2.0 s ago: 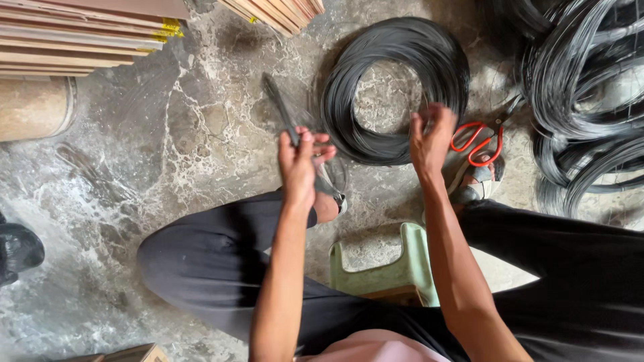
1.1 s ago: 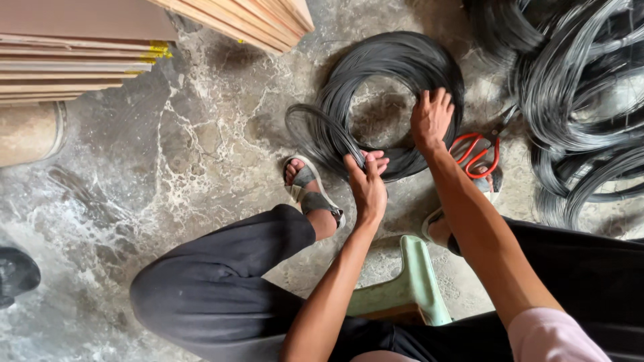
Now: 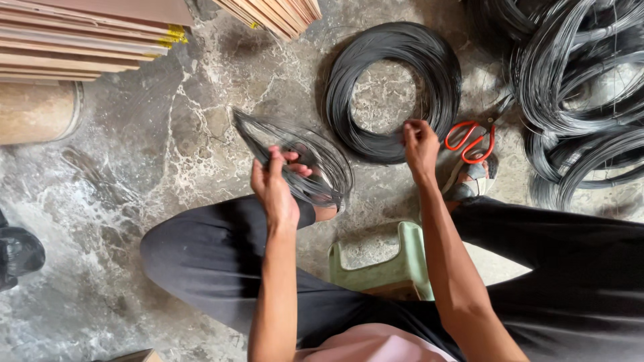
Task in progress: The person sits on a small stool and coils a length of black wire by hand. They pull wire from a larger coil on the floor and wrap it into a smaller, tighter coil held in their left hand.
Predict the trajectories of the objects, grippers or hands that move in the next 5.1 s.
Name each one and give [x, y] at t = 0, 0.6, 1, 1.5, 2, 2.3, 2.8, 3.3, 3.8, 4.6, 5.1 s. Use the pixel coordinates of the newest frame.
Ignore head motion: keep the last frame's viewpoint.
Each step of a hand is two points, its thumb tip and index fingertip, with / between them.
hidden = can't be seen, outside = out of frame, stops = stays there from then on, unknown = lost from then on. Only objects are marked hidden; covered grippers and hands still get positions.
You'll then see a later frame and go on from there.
small coil of black wire: [294, 159] [262, 142] [293, 142] [306, 127] [322, 146] [313, 144] [305, 159] [311, 159] [315, 155] [322, 144] [325, 147]
left hand: [275, 151]/[277, 149] [236, 144]/[236, 138] [275, 135]/[277, 130] [300, 146]/[294, 125] [323, 140]/[334, 133] [320, 149]/[337, 143] [305, 159]/[319, 148] [314, 156]/[321, 151] [319, 163]/[328, 159] [325, 151]/[331, 150] [325, 152]/[328, 151]
right hand: [408, 126]/[407, 123] [425, 114]/[426, 112] [348, 138]/[342, 133] [323, 152]/[325, 136] [376, 129]/[420, 100] [403, 118]/[426, 101] [355, 133]/[358, 131] [347, 158]/[349, 167] [432, 101]/[439, 100] [429, 85]/[435, 89] [422, 82]/[433, 81]

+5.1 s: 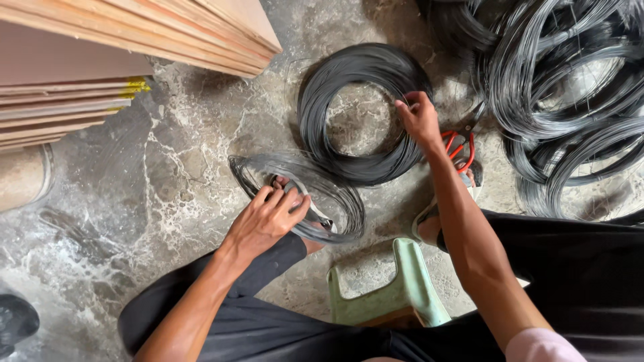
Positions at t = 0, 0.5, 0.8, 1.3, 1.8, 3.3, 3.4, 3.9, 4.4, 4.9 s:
small coil of black wire: [297, 197] [290, 225] [286, 250] [291, 234] [292, 228] [292, 225] [290, 235] [279, 238] [298, 218] [292, 221]
left hand: [297, 203]/[301, 201] [296, 230]/[307, 228] [285, 250]/[297, 247] [283, 235]/[297, 218] [292, 231]/[305, 222] [294, 234]/[307, 228] [293, 247]/[313, 237] [287, 234]/[308, 209] [278, 217]/[295, 204] [288, 218]/[293, 214]
right hand: [392, 104]/[403, 101] [355, 157]/[351, 155] [389, 146]/[386, 140] [289, 258]/[280, 251] [379, 123]/[402, 92] [365, 154]/[365, 155] [353, 161]/[360, 161] [309, 221]/[312, 216] [298, 234]/[293, 227] [337, 173]/[339, 168]

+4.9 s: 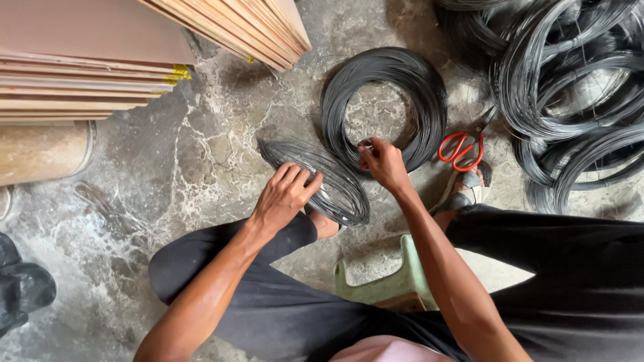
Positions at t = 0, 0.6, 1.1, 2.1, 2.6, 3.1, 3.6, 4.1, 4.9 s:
small coil of black wire: [314, 182] [306, 180] [314, 187] [279, 197] [282, 190] [301, 189] [310, 162] [301, 157] [298, 182]
left hand: [311, 178]/[315, 175] [303, 174]/[306, 169] [293, 182]/[317, 182] [250, 203]/[275, 201] [248, 207]/[285, 185] [285, 205]/[312, 189] [304, 177]/[323, 167] [303, 165]/[307, 162] [294, 190]/[297, 192]
right hand: [356, 151]/[357, 148] [323, 187]/[320, 178] [387, 138]/[434, 105] [449, 102]/[439, 100] [440, 93]/[432, 92] [427, 118]/[429, 116] [409, 94]/[411, 84] [407, 97]/[408, 91] [408, 94]/[406, 89]

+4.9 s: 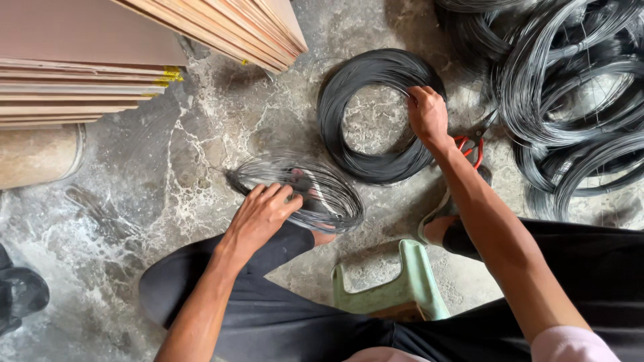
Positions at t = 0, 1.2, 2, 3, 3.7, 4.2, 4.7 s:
small coil of black wire: [296, 193] [306, 194] [309, 165] [299, 184] [301, 200] [295, 202] [295, 202]
left hand: [292, 202]/[295, 203] [288, 197]/[311, 177] [313, 184]/[320, 170] [306, 203]/[314, 200] [298, 214]/[315, 206] [290, 204]/[302, 194] [296, 197]/[304, 191]
right hand: [408, 99]/[406, 93] [302, 208]/[301, 212] [372, 96]/[361, 81] [387, 99]/[391, 94] [366, 138]/[368, 137] [318, 203]/[318, 195] [319, 212]/[315, 212]

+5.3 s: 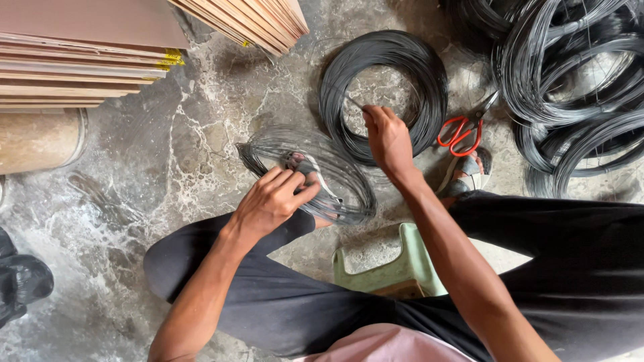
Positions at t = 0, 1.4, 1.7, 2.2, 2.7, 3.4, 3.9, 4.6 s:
small coil of black wire: [307, 176] [296, 177] [306, 168] [298, 165] [296, 145] [287, 173] [304, 178] [290, 149]
left hand: [303, 181]/[308, 188] [306, 177]/[315, 176] [295, 175]/[309, 163] [297, 173]/[305, 168] [287, 161]/[305, 154] [292, 176]/[305, 168] [287, 177]/[296, 177] [271, 166]/[294, 163]
right hand: [365, 115]/[363, 111] [322, 174]/[318, 178] [314, 187]/[312, 197] [393, 93]/[404, 80] [398, 79]/[405, 75] [310, 178]/[314, 170] [331, 167]/[331, 183] [395, 84]/[400, 83]

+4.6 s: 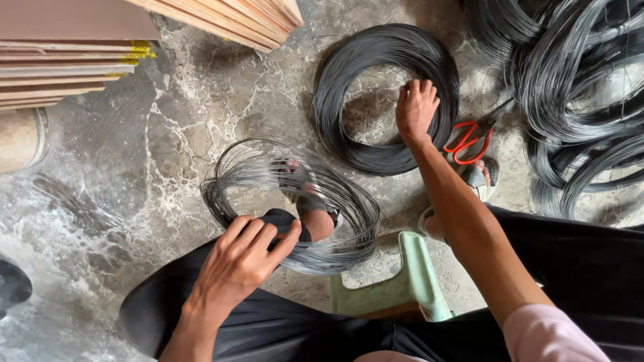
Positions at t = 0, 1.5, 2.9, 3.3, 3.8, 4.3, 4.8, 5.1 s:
small coil of black wire: [291, 207] [310, 227] [308, 209] [304, 206] [313, 206] [316, 182] [313, 194] [301, 217]
left hand: [269, 230]/[296, 223] [304, 231]/[305, 227] [305, 219]/[311, 215] [307, 219]/[307, 208] [322, 215]/[324, 207] [332, 203]/[338, 197] [326, 218]/[328, 208] [316, 242]/[317, 232]
right hand: [402, 89]/[408, 88] [342, 191]/[368, 165] [398, 134]/[394, 130] [323, 220]/[322, 215] [371, 154]/[417, 107] [400, 112]/[424, 90] [423, 102]/[427, 101] [419, 119]/[421, 119]

